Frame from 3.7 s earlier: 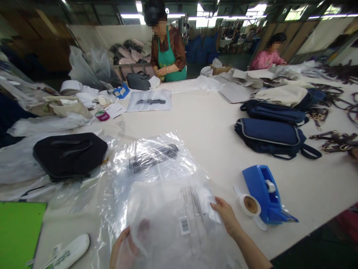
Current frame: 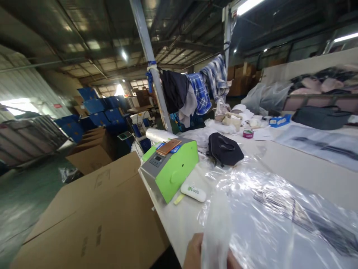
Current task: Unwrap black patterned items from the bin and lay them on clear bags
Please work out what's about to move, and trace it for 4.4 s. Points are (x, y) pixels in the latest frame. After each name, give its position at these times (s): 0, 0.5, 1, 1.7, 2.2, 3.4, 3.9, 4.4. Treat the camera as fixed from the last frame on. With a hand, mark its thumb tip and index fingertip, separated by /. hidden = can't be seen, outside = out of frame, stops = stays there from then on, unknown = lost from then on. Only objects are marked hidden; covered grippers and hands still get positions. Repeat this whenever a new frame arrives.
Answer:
translucent plastic bag with barcode: (216, 235) (163, 203) (137, 188) (149, 177) hidden (158, 176) (161, 177) (163, 177)
white table cover sheet: hidden (145, 173) (145, 173) (145, 162) (146, 166) (159, 152) (156, 152) (156, 154)

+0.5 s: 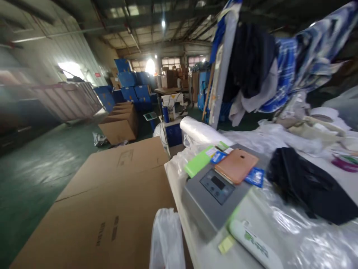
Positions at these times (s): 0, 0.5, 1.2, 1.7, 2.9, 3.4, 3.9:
translucent plastic bag with barcode: (210, 257) (165, 196) (178, 182) hidden (192, 187) (195, 189) (198, 190)
white table cover sheet: (176, 179) (176, 179) (175, 159) (174, 163) (197, 154) (194, 153) (193, 155)

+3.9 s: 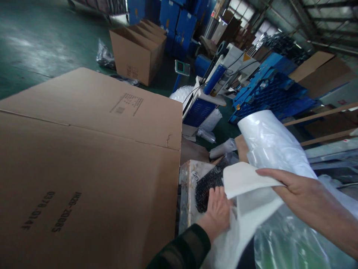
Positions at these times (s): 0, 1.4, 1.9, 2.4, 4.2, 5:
translucent plastic bag with barcode: (223, 247) (212, 228) (213, 235) (207, 230) hidden hidden
large black bubble wrap sheet: (209, 188) (206, 192) (210, 191) (197, 182) hidden hidden
white table cover sheet: (252, 191) (227, 184) (230, 185) (231, 187) hidden hidden
left hand: (228, 207)/(231, 196) (212, 187)/(214, 186) (216, 191)/(218, 191) (200, 181)/(202, 181) unknown
right hand: (274, 183)/(255, 173) (221, 212)/(222, 209) (226, 218)/(227, 215) (228, 219)/(225, 215) unknown

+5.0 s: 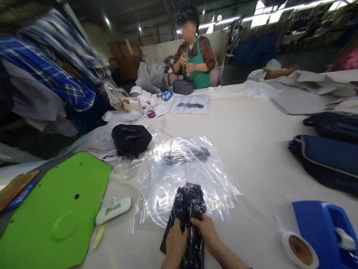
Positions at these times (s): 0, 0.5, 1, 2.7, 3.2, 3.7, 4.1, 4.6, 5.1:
large black bubble wrap sheet: (186, 220) (193, 227) (191, 223) (179, 249) (171, 242) (189, 214) (189, 213) (191, 211) (192, 219)
left hand: (183, 229)/(183, 225) (145, 232)/(142, 233) (127, 233)/(125, 241) unknown
right hand: (190, 218)/(193, 220) (237, 216)/(236, 217) (248, 208)/(248, 217) (196, 219)/(190, 201) (185, 210)/(187, 205) (218, 177)/(221, 177) (207, 197)/(204, 194) (202, 217)/(200, 217) (187, 223)/(187, 224)

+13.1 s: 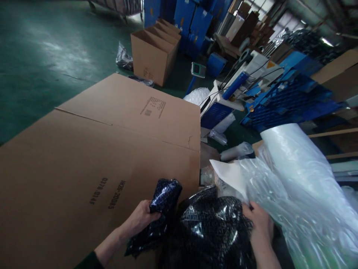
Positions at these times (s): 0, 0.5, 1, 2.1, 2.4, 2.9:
large black bubble wrap sheet: (207, 232) hidden hidden (177, 242) stops
small black bubble wrap piece: (159, 209) (184, 168) (193, 165) (188, 173) (188, 176) (188, 177)
white table cover sheet: (232, 179) (232, 179) (232, 179) (239, 182) (237, 195) (246, 205)
left hand: (160, 215)/(156, 216) (186, 184)/(186, 184) (188, 174)/(187, 177) (188, 184)/(184, 188) (188, 188)/(184, 192) (188, 189)/(183, 194)

